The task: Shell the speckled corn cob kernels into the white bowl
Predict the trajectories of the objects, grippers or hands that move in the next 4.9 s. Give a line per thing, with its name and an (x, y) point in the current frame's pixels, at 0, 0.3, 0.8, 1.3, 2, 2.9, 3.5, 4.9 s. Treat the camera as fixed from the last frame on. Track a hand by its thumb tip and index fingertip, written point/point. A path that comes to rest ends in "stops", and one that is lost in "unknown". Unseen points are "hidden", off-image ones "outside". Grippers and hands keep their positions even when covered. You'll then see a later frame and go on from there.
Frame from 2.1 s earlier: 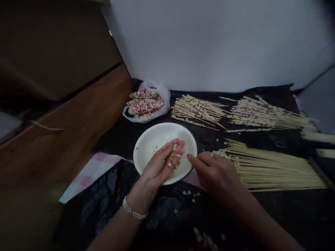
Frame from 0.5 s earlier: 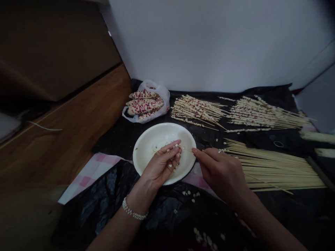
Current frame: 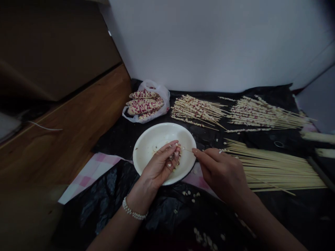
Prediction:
left hand: (176, 148)/(176, 142) (176, 148)/(175, 142) (178, 147)/(177, 143) (181, 149)/(179, 145) (165, 140)/(181, 140) (175, 146)/(174, 143) stops

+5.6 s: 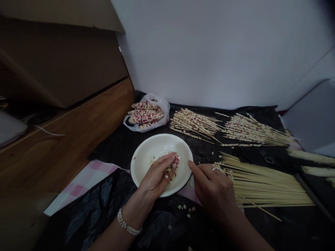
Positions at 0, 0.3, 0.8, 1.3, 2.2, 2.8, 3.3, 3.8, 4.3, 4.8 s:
bamboo skewer with corn kernels: (227, 187) (227, 187) (224, 190) (220, 184) (223, 183) (225, 183) (226, 185) (225, 185) stops
handful of corn kernels: (170, 168) (170, 169) (175, 174) (168, 163) (168, 169) (167, 170) (167, 171) stops
left hand: (174, 158)/(174, 153) (174, 158)/(175, 154) (183, 162)/(182, 161) (172, 168)/(171, 143) (174, 158)/(175, 153) (174, 157)/(174, 153) (174, 158)/(173, 153) (174, 157)/(172, 153) (174, 157)/(175, 152) (175, 159)/(177, 155)

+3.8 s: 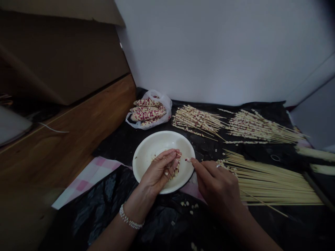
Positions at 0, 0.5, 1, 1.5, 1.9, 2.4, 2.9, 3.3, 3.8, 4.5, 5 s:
bamboo skewer with corn kernels: (229, 183) (229, 184) (227, 184) (217, 177) (205, 164) (202, 157) (201, 154) (199, 155) (199, 156) (191, 160) (191, 161)
handful of corn kernels: (170, 167) (170, 169) (171, 169) (171, 164) (160, 156) (169, 154) hidden hidden hidden hidden hidden
left hand: (176, 154)/(175, 150) (176, 154)/(177, 149) (177, 156)/(180, 152) (174, 152)/(175, 148) (161, 145)/(162, 141) (157, 137)/(177, 139) (167, 147)/(171, 135) (156, 154)/(162, 151) (165, 152)/(168, 151) (175, 169)/(182, 164) (164, 165)/(169, 163)
right hand: (200, 166)/(191, 159) (200, 167)/(192, 160) (199, 168)/(191, 161) (197, 164)/(196, 151) (202, 166)/(198, 164) (202, 162)/(199, 157) (202, 161)/(200, 155) (201, 160)/(198, 156) (200, 161)/(196, 157) (190, 164)/(186, 161) (190, 165)/(187, 161)

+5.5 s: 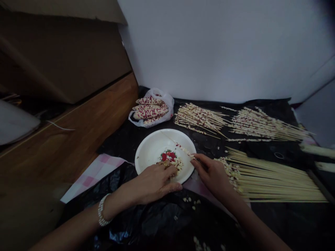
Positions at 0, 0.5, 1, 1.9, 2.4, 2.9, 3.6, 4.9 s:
bamboo skewer with corn kernels: (194, 158) (194, 157) (202, 154) (214, 162) (215, 163) (217, 155) (218, 167) (219, 169)
white bowl: (166, 158) (166, 159) (180, 162) stops
handful of corn kernels: hidden (167, 170) (159, 148) (175, 151) (175, 149) (175, 151) stops
left hand: (182, 185)/(177, 179) (182, 180)/(174, 179) (165, 133)/(159, 150) (174, 137)/(188, 136) (173, 141)/(181, 139) (179, 145)/(181, 139) (178, 145)/(179, 141) (179, 149)/(182, 139)
right hand: (193, 161)/(189, 157) (193, 161)/(189, 157) (200, 157)/(202, 162) (202, 160)/(205, 156) (201, 154)/(197, 153) (207, 155)/(202, 148) (205, 162)/(199, 152) (206, 163)/(201, 154)

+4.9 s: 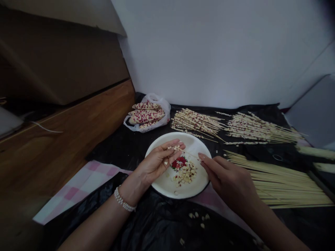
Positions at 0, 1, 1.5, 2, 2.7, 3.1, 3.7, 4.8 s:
bamboo skewer with corn kernels: (220, 171) (221, 171) (221, 171) (221, 172) (224, 175) (224, 175) (226, 180) (224, 174)
handful of corn kernels: (170, 155) (168, 158) (168, 159) (167, 159) (167, 160) (168, 159) (178, 168) (169, 160)
left hand: (176, 151)/(179, 141) (174, 148)/(178, 141) (176, 150)/(178, 143) (174, 147)/(176, 143) (177, 147)/(177, 143) (176, 148)/(177, 146) (188, 156)/(189, 154) (175, 151)/(179, 144)

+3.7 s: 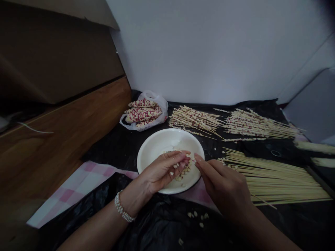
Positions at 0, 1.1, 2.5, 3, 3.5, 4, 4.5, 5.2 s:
handful of corn kernels: (175, 167) (166, 159) stops
left hand: (186, 155)/(187, 153) (173, 150)/(176, 143) (170, 146)/(173, 142) (171, 146)/(175, 141) (171, 146)/(173, 142) (171, 145)/(172, 143) unknown

